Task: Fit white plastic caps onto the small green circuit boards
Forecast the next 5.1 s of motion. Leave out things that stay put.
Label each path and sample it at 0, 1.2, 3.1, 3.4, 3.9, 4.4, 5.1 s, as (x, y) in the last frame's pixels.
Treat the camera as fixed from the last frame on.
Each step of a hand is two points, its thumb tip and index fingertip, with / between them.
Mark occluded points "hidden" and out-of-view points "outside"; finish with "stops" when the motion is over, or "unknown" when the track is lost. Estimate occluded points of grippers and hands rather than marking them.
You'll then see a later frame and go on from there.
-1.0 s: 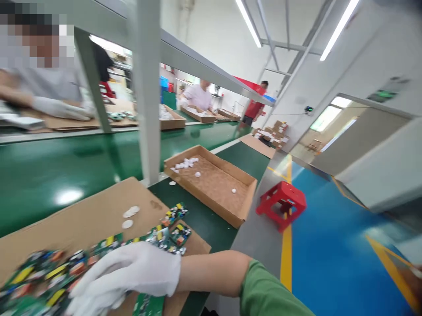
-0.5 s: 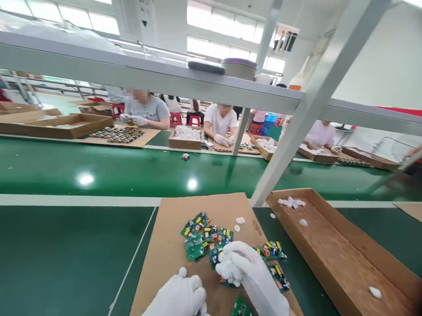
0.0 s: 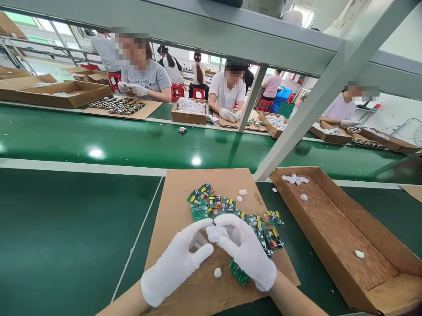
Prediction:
bunch of white plastic caps: (215, 234) (209, 245) (204, 275) (204, 266) (202, 261) (201, 255) (191, 238)
left hand: (210, 243)/(214, 225) (216, 243)/(212, 242) unknown
right hand: (216, 233)/(216, 225) (223, 243)/(216, 223) (209, 272)/(217, 264) (222, 251)/(220, 256) (224, 244)/(220, 250) (224, 241)/(222, 250) (225, 240)/(224, 228)

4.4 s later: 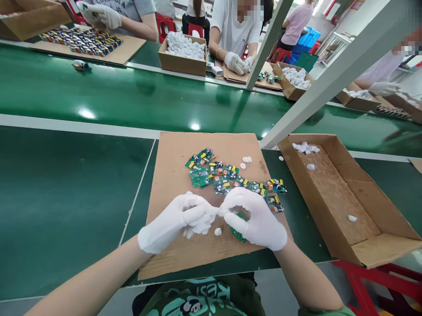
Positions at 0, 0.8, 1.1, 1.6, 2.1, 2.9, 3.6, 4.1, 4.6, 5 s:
bunch of white plastic caps: (200, 223) (190, 206) (190, 206) (191, 206) (191, 206) (192, 206) (194, 204) (209, 208) (210, 210) (211, 213)
left hand: (211, 205)/(210, 225) (195, 184)/(201, 199) (195, 184)/(201, 200) (196, 184)/(200, 200) (197, 185)/(200, 200) (198, 185)/(202, 201) (200, 186)/(192, 207) (217, 211)/(218, 215) (215, 215)/(220, 204) (211, 216)/(220, 204)
right hand: (226, 210)/(224, 218) (228, 208)/(227, 197) (222, 217)/(231, 219) (228, 203)/(223, 197) (229, 208)/(219, 202) (231, 200)/(218, 198) (213, 219)/(227, 222) (223, 215)/(219, 191) (219, 208)/(217, 203) (220, 210)/(218, 203)

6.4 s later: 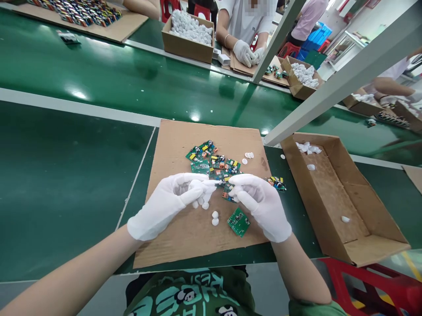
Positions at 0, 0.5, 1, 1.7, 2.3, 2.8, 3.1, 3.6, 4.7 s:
bunch of white plastic caps: (202, 192) (203, 193) (203, 193) (204, 193) (204, 192) (203, 192) (203, 192) (204, 193) (213, 200)
left hand: (208, 183)/(214, 181) (210, 185)/(214, 184) (210, 185)/(214, 183) (210, 185)/(213, 182) (209, 183)/(212, 181) (209, 183)/(212, 181) (208, 182)/(212, 181) (207, 185)/(210, 180) (218, 208)/(214, 201)
right hand: (235, 192)/(234, 182) (244, 188)/(234, 187) (243, 189)/(236, 203) (238, 197)/(238, 209) (220, 204)/(225, 210) (218, 201)/(222, 208) (223, 200)/(216, 203) (226, 198)/(213, 198) (223, 199)/(219, 186)

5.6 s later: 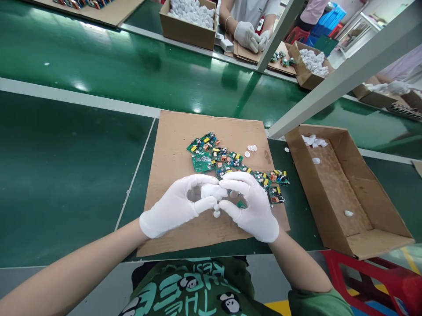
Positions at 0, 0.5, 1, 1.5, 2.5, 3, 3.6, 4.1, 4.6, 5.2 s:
bunch of white plastic caps: (213, 192) (210, 194) (208, 189) (210, 191) (211, 190) (213, 192) (208, 187) (208, 188) (206, 186) (205, 184)
left hand: (222, 199)/(222, 187) (210, 198)/(212, 194) (208, 189)/(203, 192) (208, 192)/(206, 188) (206, 191)/(207, 183) (203, 189)/(208, 185) (214, 191)/(211, 183) (219, 189)/(217, 178) (217, 185)/(215, 176) (216, 183)/(213, 174)
right hand: (223, 194)/(220, 188) (225, 193)/(222, 188) (222, 193)/(220, 189) (222, 193)/(217, 188) (220, 194)/(216, 192) (224, 194)/(220, 198) (231, 194)/(230, 194) (238, 181)/(239, 175) (238, 183)/(237, 177) (240, 184)/(234, 192)

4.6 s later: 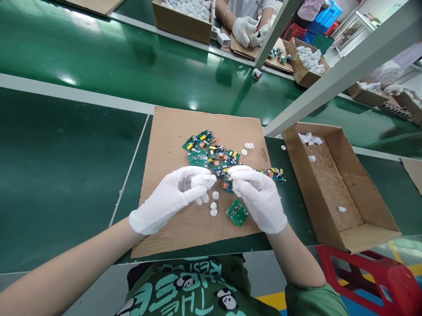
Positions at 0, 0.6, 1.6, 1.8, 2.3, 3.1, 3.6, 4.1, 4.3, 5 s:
bunch of white plastic caps: (202, 185) (202, 183) (200, 182) (200, 181) (198, 180) (197, 177) (198, 178) (209, 191) (208, 191) (207, 195)
left hand: (214, 184)/(212, 175) (212, 182)/(210, 173) (210, 181)/(209, 171) (210, 181)/(209, 171) (209, 179)/(207, 170) (205, 172)/(207, 169) (205, 174)/(208, 169) (216, 204)/(219, 178) (218, 205)/(217, 177) (218, 200)/(214, 191)
right hand: (235, 182)/(234, 176) (238, 183)/(231, 191) (234, 190)/(227, 177) (237, 186)/(231, 195) (235, 189)/(236, 195) (218, 202)/(218, 213) (199, 218)/(203, 223) (220, 194)/(218, 189) (222, 195)/(217, 195) (219, 200)/(213, 197)

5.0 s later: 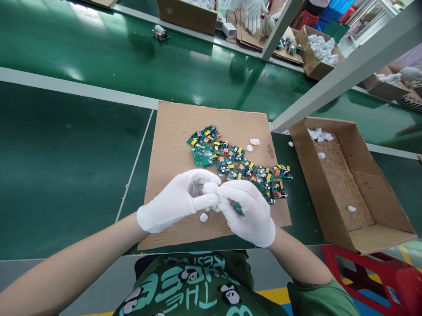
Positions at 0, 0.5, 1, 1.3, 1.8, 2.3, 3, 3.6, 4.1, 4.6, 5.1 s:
bunch of white plastic caps: (212, 190) (212, 192) (212, 190) (210, 187) (206, 181) (205, 180) (200, 175) (199, 173) (208, 181) (214, 188) (212, 196)
left hand: (223, 197)/(219, 187) (224, 201)/(217, 190) (223, 201)/(220, 183) (220, 193)/(218, 178) (216, 186)/(214, 169) (214, 185)/(213, 169) (209, 176)/(210, 164) (206, 172)/(209, 162) (214, 189)/(213, 160) (222, 205)/(219, 173) (218, 211)/(215, 189)
right hand: (224, 196)/(218, 193) (229, 187)/(226, 186) (238, 184)/(230, 183) (252, 179)/(251, 169) (243, 180)/(239, 174) (244, 179)/(237, 173) (251, 179)/(239, 177) (200, 208)/(204, 211) (229, 189)/(232, 174) (227, 189)/(227, 190) (226, 199)/(219, 193)

